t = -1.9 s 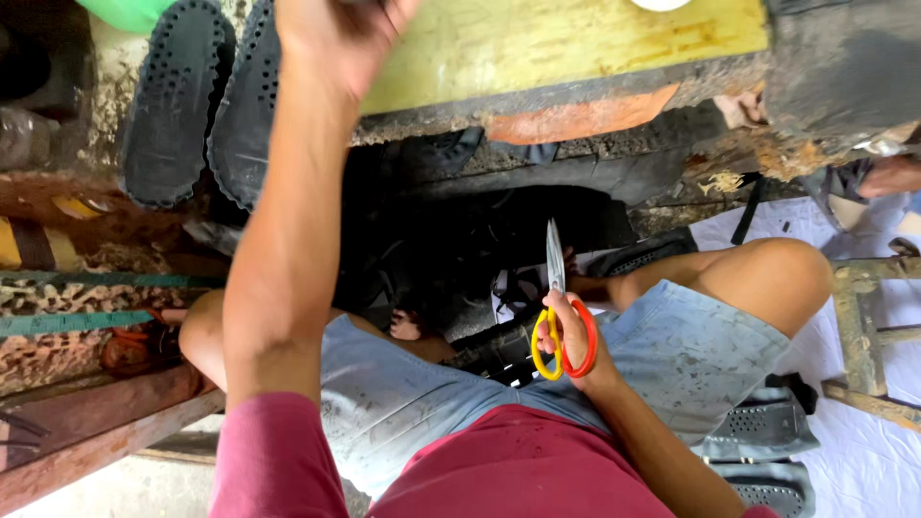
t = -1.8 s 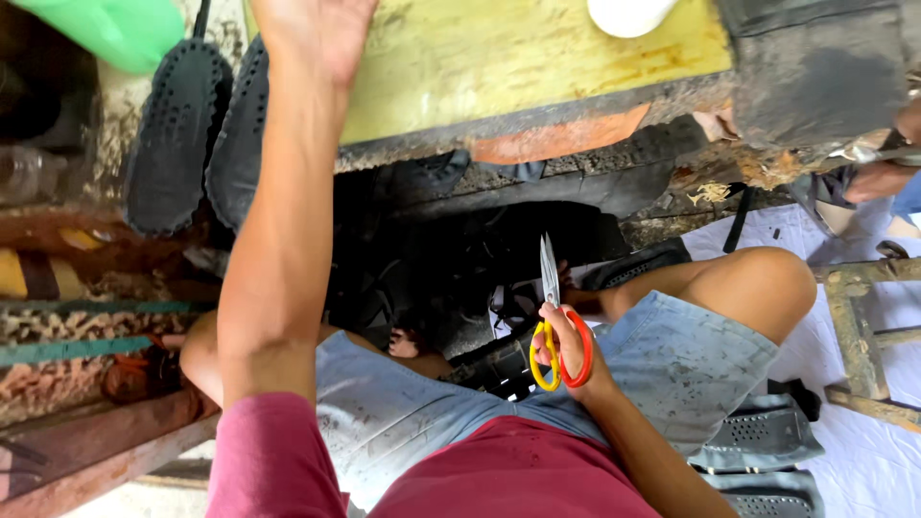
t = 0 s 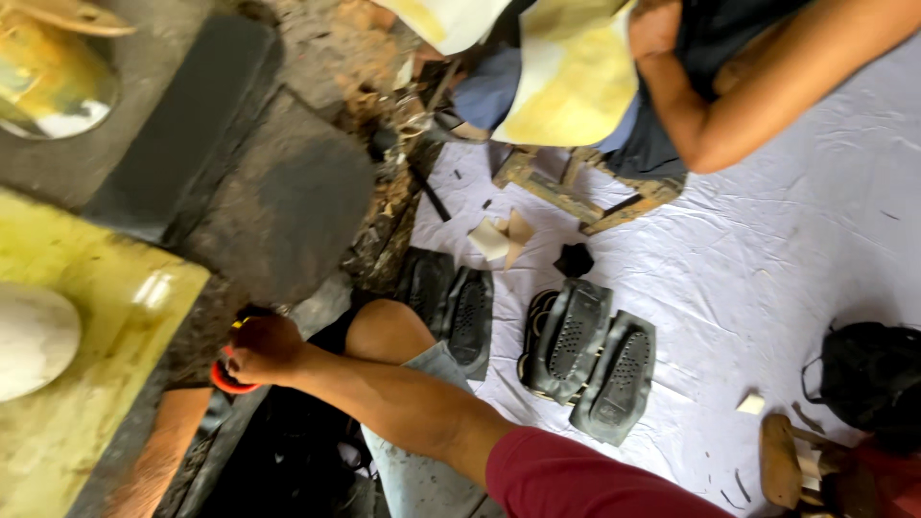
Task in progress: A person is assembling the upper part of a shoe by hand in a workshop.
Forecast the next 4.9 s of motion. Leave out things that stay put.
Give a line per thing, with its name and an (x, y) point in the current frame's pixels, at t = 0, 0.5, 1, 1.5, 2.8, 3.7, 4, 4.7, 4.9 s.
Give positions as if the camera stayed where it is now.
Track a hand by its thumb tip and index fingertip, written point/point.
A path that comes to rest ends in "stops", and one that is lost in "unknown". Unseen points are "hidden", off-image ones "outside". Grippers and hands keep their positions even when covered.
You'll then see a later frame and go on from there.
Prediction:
red and yellow handled scissors: (233, 363) (251, 374) stops
right hand: (225, 364)/(242, 352) outside outside outside outside outside outside outside outside

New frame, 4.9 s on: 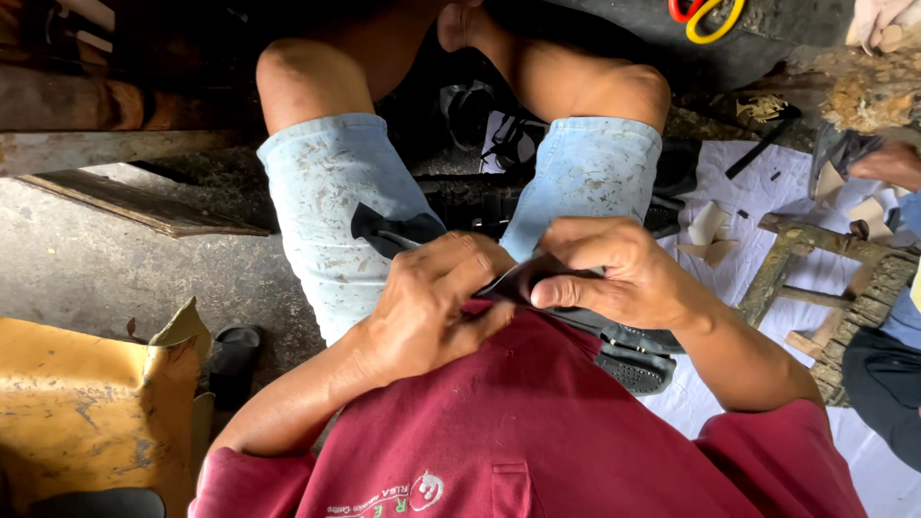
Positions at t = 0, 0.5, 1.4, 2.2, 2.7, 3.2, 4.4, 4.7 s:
black leather piece with sole: (482, 270) (479, 287) (463, 266) (488, 254) (494, 261) (485, 233) (431, 208) (435, 211)
left hand: (524, 299)/(516, 280) (523, 332)/(498, 316) (467, 272)/(456, 315) (503, 275)/(491, 233) (521, 284)/(511, 249) (520, 243)/(516, 221) (461, 229)/(439, 274) (449, 220)/(434, 270)
right hand: (536, 294)/(548, 297) (559, 335)/(530, 290) (507, 274)/(518, 299) (516, 275)/(541, 279) (538, 271)/(539, 254) (532, 261)/(528, 235) (480, 206)/(509, 237) (471, 263)/(500, 253)

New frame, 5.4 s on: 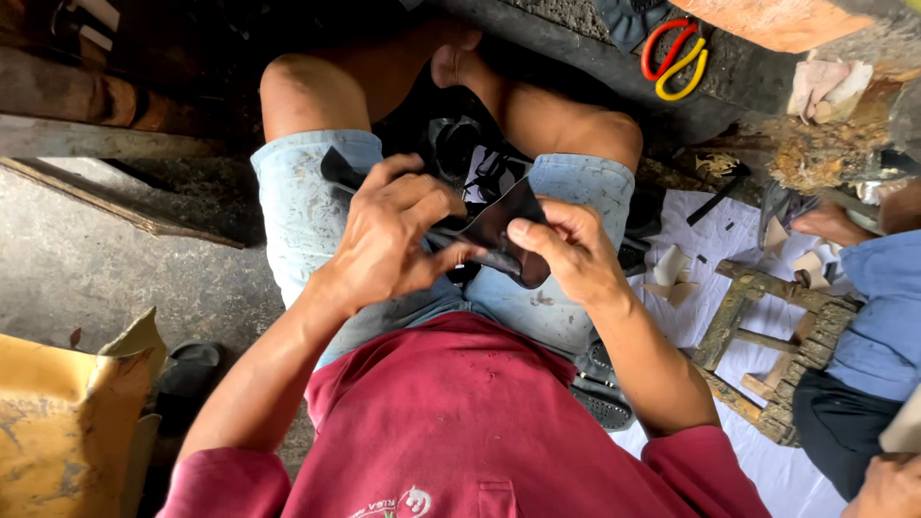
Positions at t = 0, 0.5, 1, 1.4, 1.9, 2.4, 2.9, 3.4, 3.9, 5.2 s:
black leather piece with sole: (460, 230) (465, 266) (454, 283) (458, 277) (448, 271) (448, 253) (468, 247) (470, 266) (462, 267) (456, 264)
left hand: (483, 243)/(457, 217) (500, 285)/(469, 272) (515, 315)/(479, 283) (491, 289)/(456, 316) (464, 273)/(440, 317) (470, 247)/(454, 285) (443, 242)/(417, 263) (501, 286)/(484, 263) (512, 285)/(476, 267) (472, 265)/(455, 303)
right hand: (515, 227)/(524, 249) (507, 260)/(518, 275) (501, 298)/(501, 279) (496, 274)/(504, 279) (493, 291)/(509, 300) (491, 279)/(502, 276) (506, 234)/(524, 249) (503, 261)/(536, 279) (505, 265)/(502, 254) (493, 258)/(515, 276)

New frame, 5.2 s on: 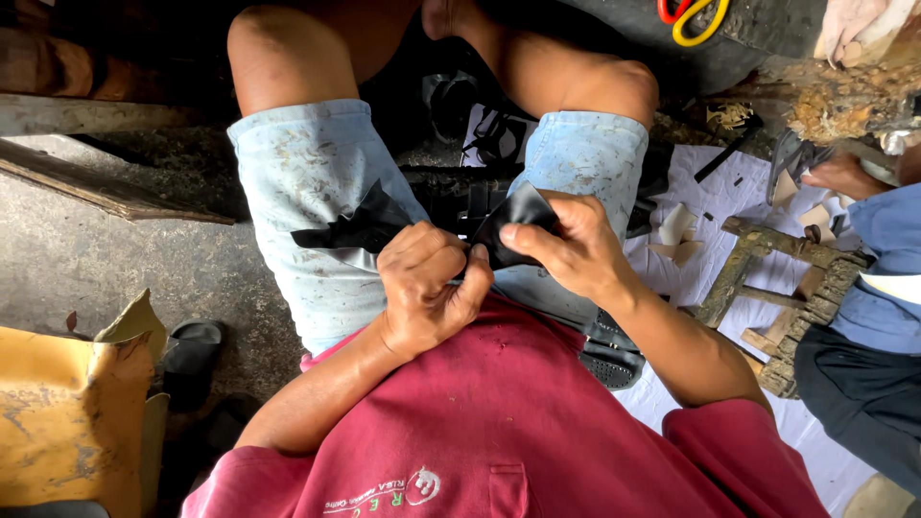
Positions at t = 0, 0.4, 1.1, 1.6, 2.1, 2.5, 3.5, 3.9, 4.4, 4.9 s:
black leather piece with sole: (460, 242) (458, 228) (457, 241) (478, 247) (506, 274) (499, 293) (483, 295) stops
left hand: (478, 243)/(461, 283) (467, 241)/(465, 269) (424, 260)/(418, 262) (496, 269)/(483, 249) (523, 297)/(514, 275) (524, 310)/(507, 283) (512, 299)/(481, 301) (494, 294)/(469, 328) (484, 295)/(469, 331) (481, 293)/(465, 330)
right hand: (500, 233)/(524, 252) (487, 228)/(504, 232) (573, 190)/(564, 228) (509, 260)/(529, 256) (550, 289)/(527, 250) (542, 290)/(530, 284) (515, 288)/(513, 272) (495, 278)/(514, 287) (524, 307)/(520, 280) (513, 273)/(536, 282)

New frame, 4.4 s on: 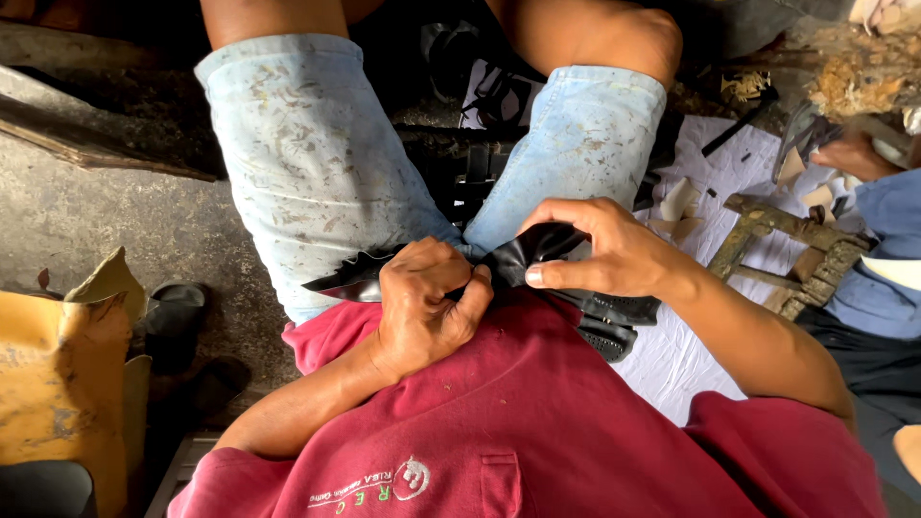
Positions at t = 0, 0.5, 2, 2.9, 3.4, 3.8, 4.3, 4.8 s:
black leather piece with sole: (482, 268) (478, 263) (485, 242) (499, 399) (504, 424) (537, 390) (423, 319) (451, 237)
left hand: (482, 263)/(465, 302) (479, 260)/(460, 300) (314, 274)/(294, 214) (482, 426)/(506, 410) outside/(487, 442) (417, 382)/(485, 385) (375, 355)/(337, 375) (419, 243)/(414, 245)
right hand: (526, 277)/(523, 248) (515, 240)/(539, 250) (582, 250)/(563, 218) (523, 428)/(541, 404) (578, 425)/(615, 437) (664, 439)/(624, 387) outside/(664, 477) (499, 278)/(507, 285)

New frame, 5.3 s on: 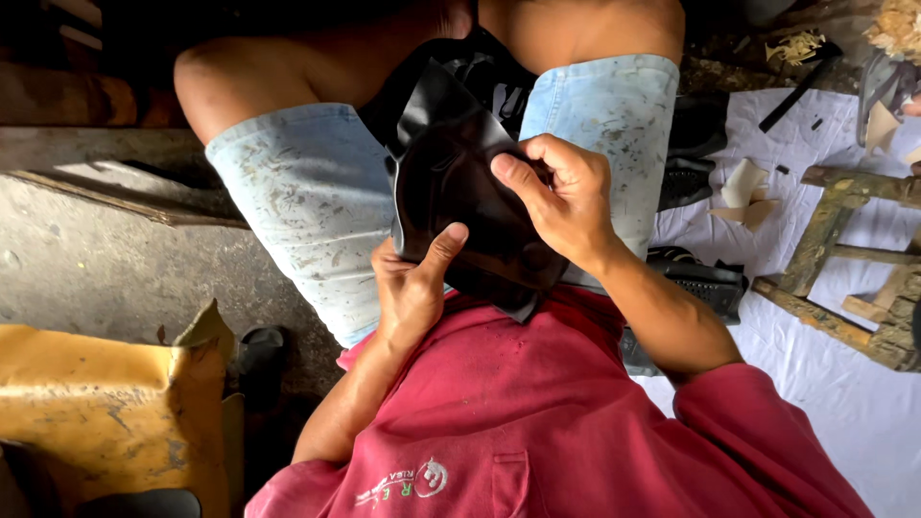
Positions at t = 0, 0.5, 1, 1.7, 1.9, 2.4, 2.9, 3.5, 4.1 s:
black leather piece with sole: (468, 194) (462, 185) (461, 199) (423, 190) (462, 237) (488, 247) (496, 258) (497, 260) (499, 268)
left hand: (453, 234)/(447, 243) (456, 208)/(450, 215) (449, 209)/(439, 199) (373, 216)/(376, 184) (450, 292)/(344, 213) (512, 256)/(496, 246) (518, 263)/(502, 253) (518, 268)/(506, 246) (516, 278)/(506, 262)
right hand: (500, 158)/(513, 175) (485, 138)/(514, 161) (477, 155)/(476, 158) (516, 261)/(516, 219) (535, 269)/(531, 237) (534, 233)/(531, 237) (529, 247)/(507, 217) (541, 254)/(530, 246) (539, 282)/(520, 261)

